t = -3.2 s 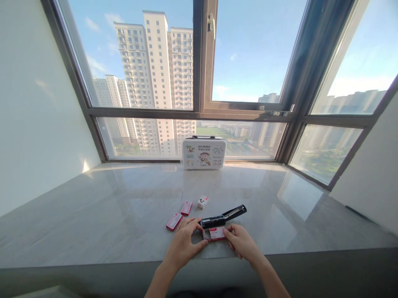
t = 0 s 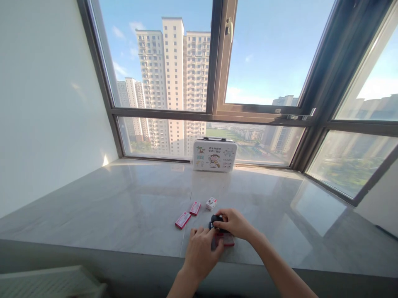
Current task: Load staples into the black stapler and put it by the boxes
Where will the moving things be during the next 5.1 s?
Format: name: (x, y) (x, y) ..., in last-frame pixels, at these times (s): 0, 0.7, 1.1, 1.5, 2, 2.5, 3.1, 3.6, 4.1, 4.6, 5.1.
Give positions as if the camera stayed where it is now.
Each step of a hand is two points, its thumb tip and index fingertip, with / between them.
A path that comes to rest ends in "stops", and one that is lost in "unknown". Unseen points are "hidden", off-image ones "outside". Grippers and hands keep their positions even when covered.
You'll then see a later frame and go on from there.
black stapler: (218, 222) (237, 224) (238, 224) (238, 224) (238, 224) (238, 224) (238, 224) (238, 224) (238, 223) (239, 224) (249, 233)
pink staple box: (226, 240) (208, 237) (199, 235) (194, 229) (195, 227) (199, 226) (203, 229) (206, 228) (200, 225) (207, 223) (211, 216)
left hand: (219, 240)/(220, 237) (217, 253)/(232, 239) (200, 231)/(199, 213) (198, 227)/(195, 207) (198, 228)/(197, 207) (203, 226)/(203, 208) (212, 230)/(205, 213) (210, 228)/(202, 205) (203, 224)/(202, 205) (209, 222)/(208, 204) (213, 217)/(214, 198)
right hand: (215, 224)/(217, 221) (232, 220)/(234, 218) (234, 220)/(236, 217) (234, 220)/(236, 217) (234, 219)/(236, 217) (234, 219)/(236, 217) (235, 219)/(236, 217) (235, 219)/(236, 217) (235, 219)/(236, 217) (235, 219)/(236, 218) (246, 224)/(245, 222)

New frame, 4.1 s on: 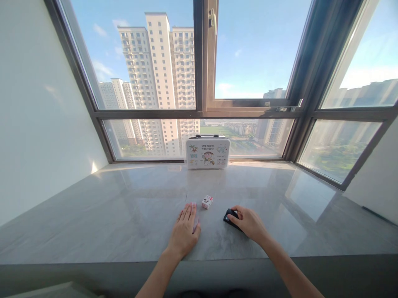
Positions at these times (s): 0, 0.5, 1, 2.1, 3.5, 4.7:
black stapler: (234, 219) (235, 221) (245, 228) (195, 222) (177, 219) (177, 221)
pink staple box: (196, 225) (202, 223) (206, 215) hidden hidden (167, 227)
pink staple box: (193, 206) (195, 205) hidden hidden hidden (164, 212)
small white printed box: (207, 202) (207, 202) (209, 201) (189, 210) (171, 208) (171, 211)
left hand: (198, 224)/(197, 205) (205, 221)/(203, 203) (208, 216)/(209, 196) (189, 219)/(193, 211) (170, 216)/(174, 210) (221, 233)/(217, 216)
right hand: (231, 216)/(232, 214) (231, 216)/(232, 214) (242, 220)/(241, 217) (195, 217)/(193, 219) (175, 238)/(176, 226) (234, 222)/(234, 209)

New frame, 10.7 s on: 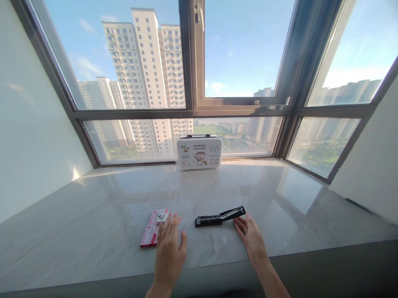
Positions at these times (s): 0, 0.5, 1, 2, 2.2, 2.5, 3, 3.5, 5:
black stapler: (220, 219) (220, 218) (220, 218) (220, 218) (220, 218) (216, 217) (216, 218) (218, 219) (213, 230)
pink staple box: (155, 235) (200, 242) (214, 236) (217, 238) (213, 236) (213, 236) (213, 236) (213, 236) (205, 242)
silver strip of staples: hidden hidden (212, 238) (216, 235) (214, 232) (204, 218) (203, 220) hidden hidden
left hand: (182, 232)/(182, 218) (199, 250)/(202, 235) (204, 244)/(204, 225) (204, 231)/(204, 232) (200, 227)/(196, 218) (203, 226)/(201, 221) (203, 226)/(200, 221) (203, 228)/(201, 222) (199, 239)/(198, 218)
right hand: (247, 215)/(244, 214) (209, 233)/(212, 242) (223, 229)/(223, 229) (220, 242)/(219, 232) (214, 238)/(214, 232) (204, 219)/(203, 218) (206, 220)/(209, 222) (232, 210)/(229, 208) (214, 223)/(213, 220)

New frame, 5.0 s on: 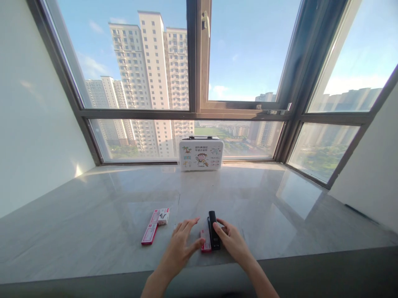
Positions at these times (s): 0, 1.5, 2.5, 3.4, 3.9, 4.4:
black stapler: (213, 230) (213, 228) (214, 228) (232, 224) (264, 217) (263, 218)
pink staple box: (205, 241) (205, 243) (206, 244) (224, 238) (257, 229) (255, 228)
pink staple box: (149, 234) (149, 234) (206, 239) (224, 233) (258, 225) (255, 224)
pink staple box: (155, 217) (158, 242) (207, 233) (226, 228) (258, 220) (257, 220)
small white printed box: (164, 216) (164, 216) (176, 215) (220, 213) (249, 207) (248, 208)
left hand: (200, 238)/(199, 218) (158, 251)/(156, 244) (176, 210)/(172, 222) (225, 214)/(222, 237) (252, 204)/(252, 225) (181, 239)/(182, 222)
right hand: (215, 223)/(213, 221) (213, 228)/(213, 224) (206, 250)/(211, 231) (229, 244)/(227, 231) (262, 233)/(259, 222) (256, 244)/(263, 256)

